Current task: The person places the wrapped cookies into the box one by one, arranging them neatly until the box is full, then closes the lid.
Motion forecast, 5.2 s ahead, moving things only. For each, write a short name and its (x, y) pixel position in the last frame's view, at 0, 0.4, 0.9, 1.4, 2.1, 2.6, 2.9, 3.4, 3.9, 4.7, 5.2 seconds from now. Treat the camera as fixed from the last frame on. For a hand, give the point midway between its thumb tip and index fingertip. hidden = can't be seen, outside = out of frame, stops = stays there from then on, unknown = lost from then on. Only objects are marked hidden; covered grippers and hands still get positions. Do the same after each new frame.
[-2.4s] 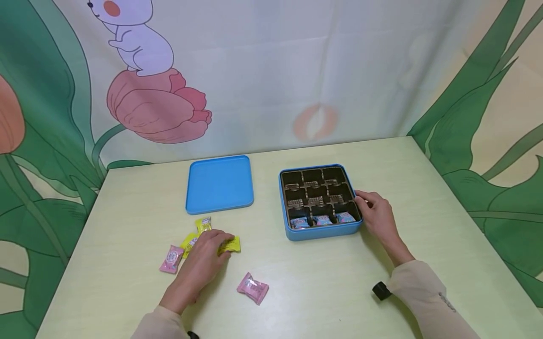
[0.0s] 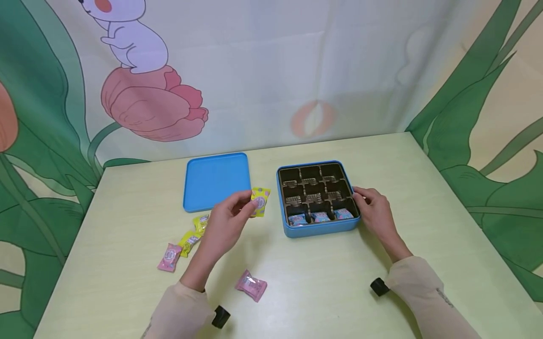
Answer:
yellow wrapped cookie: (260, 202) (264, 196) (270, 191) (278, 185) (285, 188) (290, 193) (292, 195) (295, 199) stops
left hand: (253, 195) (257, 189) (261, 184) (269, 179) (276, 182) (280, 186) (283, 187) (286, 193) (285, 196) (281, 198) (255, 194)

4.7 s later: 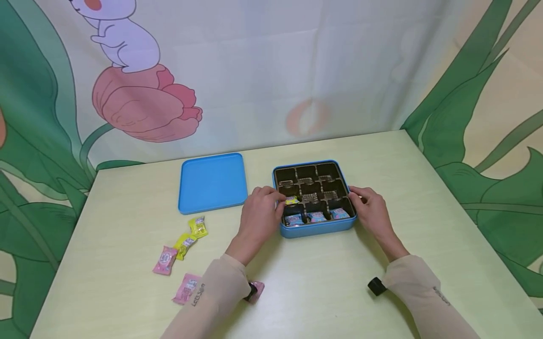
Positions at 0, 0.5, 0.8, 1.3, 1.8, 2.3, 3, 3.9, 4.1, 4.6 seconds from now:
yellow wrapped cookie: (186, 245) (186, 245) (186, 245) (186, 245) (186, 245) (184, 243) (187, 242) (183, 224) (186, 220) (193, 208)
left hand: (277, 198) (251, 195) (232, 199) (202, 214) (192, 227) (190, 232) (190, 233) (186, 214) (189, 211) (194, 200)

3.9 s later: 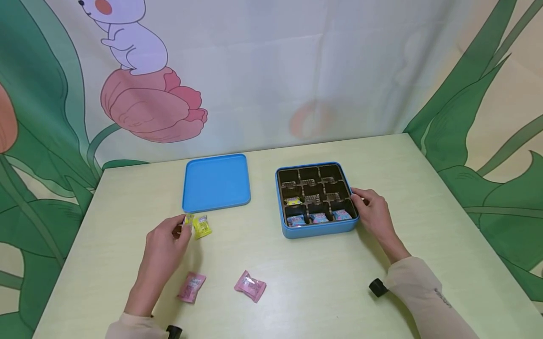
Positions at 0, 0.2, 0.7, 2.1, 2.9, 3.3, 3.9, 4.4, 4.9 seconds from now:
yellow wrapped cookie: (188, 223) (192, 219) (199, 208) (251, 196) (284, 193) (296, 192) (308, 190) (312, 191) (313, 193)
left hand: (190, 214) (193, 211) (199, 200) (247, 189) (278, 188) (288, 188) (298, 185) (302, 185) (303, 190)

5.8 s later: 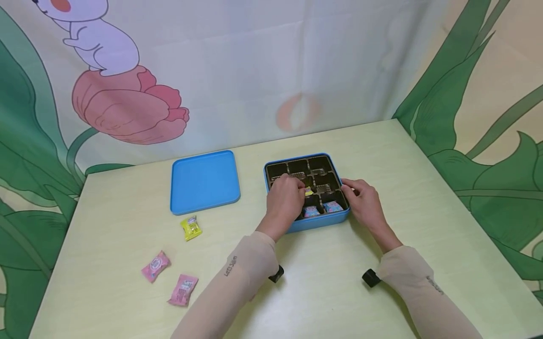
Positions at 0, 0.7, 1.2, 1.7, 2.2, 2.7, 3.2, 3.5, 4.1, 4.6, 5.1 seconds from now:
yellow wrapped cookie: (191, 227) (191, 227) (191, 227) (191, 227) (191, 227) (188, 225) (190, 225) (190, 226) (190, 226) (202, 217) (212, 205)
left hand: (294, 186) (273, 175) (237, 178) (207, 198) (195, 217) (194, 217) (195, 218) (194, 218) (194, 220) (207, 207) (217, 195)

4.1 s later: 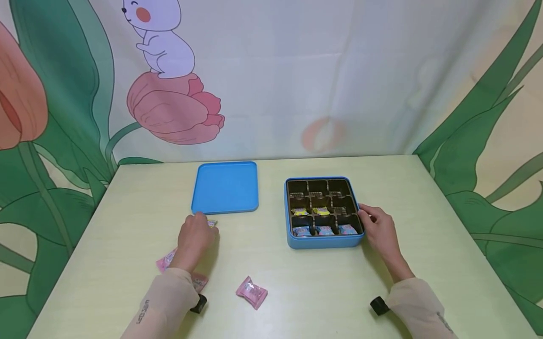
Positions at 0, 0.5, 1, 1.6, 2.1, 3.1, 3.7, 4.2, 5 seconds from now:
yellow wrapped cookie: (211, 224) (226, 216) (238, 204) (253, 194) (269, 195) (297, 202) (311, 201) (330, 206) (342, 207)
left hand: (211, 222) (227, 210) (238, 200) (251, 192) (265, 192) (288, 200) (302, 199) (320, 202) (328, 204)

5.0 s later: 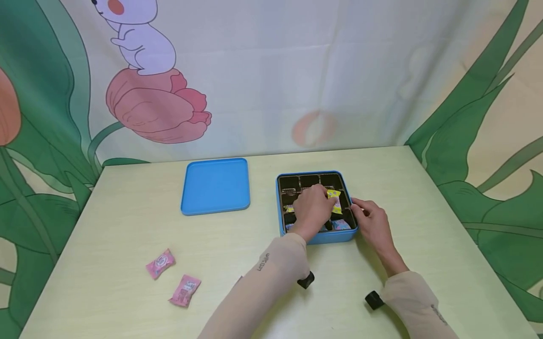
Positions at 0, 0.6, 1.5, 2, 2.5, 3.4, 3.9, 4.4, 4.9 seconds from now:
left hand: (320, 199) (320, 193) (320, 199) (316, 192) (299, 187) (217, 199) (176, 213) (158, 232) (168, 242)

